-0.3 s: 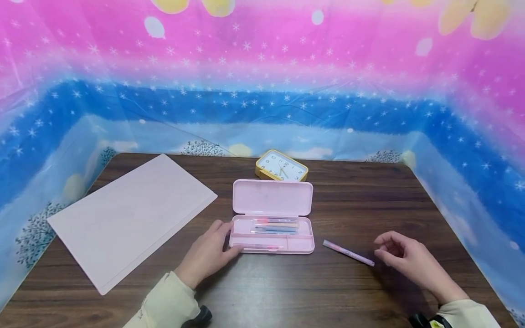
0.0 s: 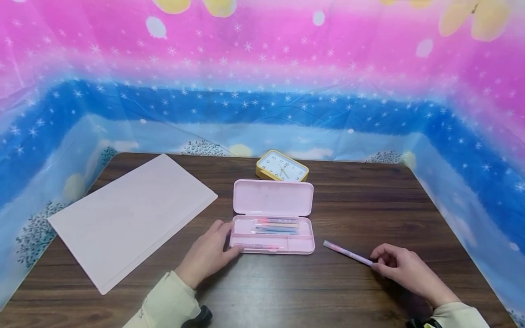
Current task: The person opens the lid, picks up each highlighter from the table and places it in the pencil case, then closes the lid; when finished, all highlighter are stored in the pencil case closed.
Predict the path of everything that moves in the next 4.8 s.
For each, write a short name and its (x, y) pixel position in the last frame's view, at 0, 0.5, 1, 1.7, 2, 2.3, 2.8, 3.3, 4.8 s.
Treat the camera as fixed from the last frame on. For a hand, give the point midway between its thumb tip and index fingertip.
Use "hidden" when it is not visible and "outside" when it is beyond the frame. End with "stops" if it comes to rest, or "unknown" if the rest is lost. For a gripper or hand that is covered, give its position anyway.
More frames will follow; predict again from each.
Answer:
pink and lilac highlighter: (349, 253) (348, 254) (351, 243) (315, 216) (288, 215) (270, 221) (262, 239) stops
right hand: (360, 258) (357, 259) (361, 247) (328, 218) (304, 216) (288, 223) (276, 237) (275, 234) (305, 194)

